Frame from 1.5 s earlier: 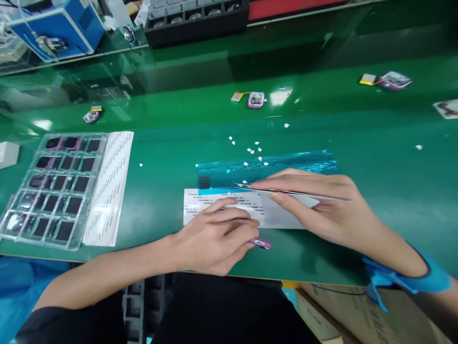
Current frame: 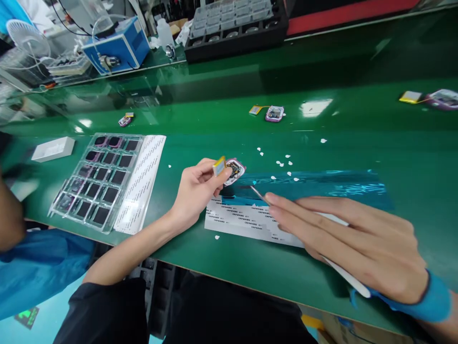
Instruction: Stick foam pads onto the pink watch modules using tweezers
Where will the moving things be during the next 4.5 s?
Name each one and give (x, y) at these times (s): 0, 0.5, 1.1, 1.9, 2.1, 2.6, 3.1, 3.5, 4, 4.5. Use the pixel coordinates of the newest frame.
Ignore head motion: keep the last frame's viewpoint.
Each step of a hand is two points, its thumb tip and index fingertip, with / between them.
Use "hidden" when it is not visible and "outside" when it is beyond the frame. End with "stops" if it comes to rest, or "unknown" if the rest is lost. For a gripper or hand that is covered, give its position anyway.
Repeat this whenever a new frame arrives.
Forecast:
metal tweezers: (304, 239) (291, 239) (304, 239) (299, 214) (292, 210) (333, 208) (300, 223) (290, 233) (308, 228) (323, 188)
pink watch module with battery: (233, 171) (236, 179) (240, 181) (202, 120) (187, 119) stops
pink watch module with battery: (274, 114) (274, 114) (274, 114) (274, 114) (274, 114) (283, 136) (281, 201) (265, 200) (270, 202) (272, 211)
left hand: (238, 168)/(229, 175) (247, 183)/(225, 187) (247, 186)/(242, 172) (205, 125)/(203, 118) (231, 111)/(233, 104) (271, 138)/(263, 138) (278, 195)/(270, 189) (265, 200)/(273, 197) (277, 205)/(275, 203) (287, 213)/(277, 206)
right hand: (300, 229)/(276, 217) (282, 227)/(253, 223) (296, 230)/(268, 212) (294, 205)/(273, 197) (289, 210)/(270, 203) (329, 194)/(299, 189) (303, 201)/(284, 207) (300, 204)/(270, 202) (299, 200)/(277, 199) (327, 176)/(308, 146)

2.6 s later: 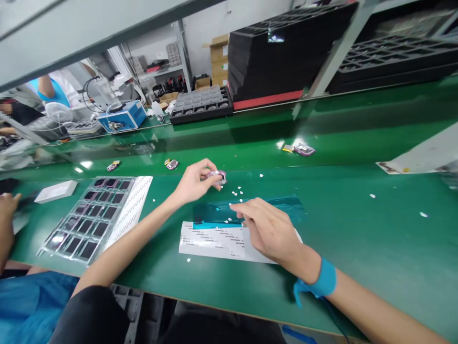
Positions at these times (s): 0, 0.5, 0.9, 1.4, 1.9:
metal tweezers: (247, 221) (239, 236) (233, 244) (242, 239) (245, 208)
pink watch module with battery: (218, 177) (211, 217) (205, 218) (208, 220) (210, 226)
left hand: (221, 177)/(217, 177) (222, 216)/(221, 212) (216, 221)/(223, 218) (224, 224)/(226, 223) (229, 228)/(228, 225)
right hand: (245, 212)/(227, 210) (242, 220)/(227, 224) (240, 222)/(219, 222) (239, 219)/(222, 219) (252, 201)/(228, 183)

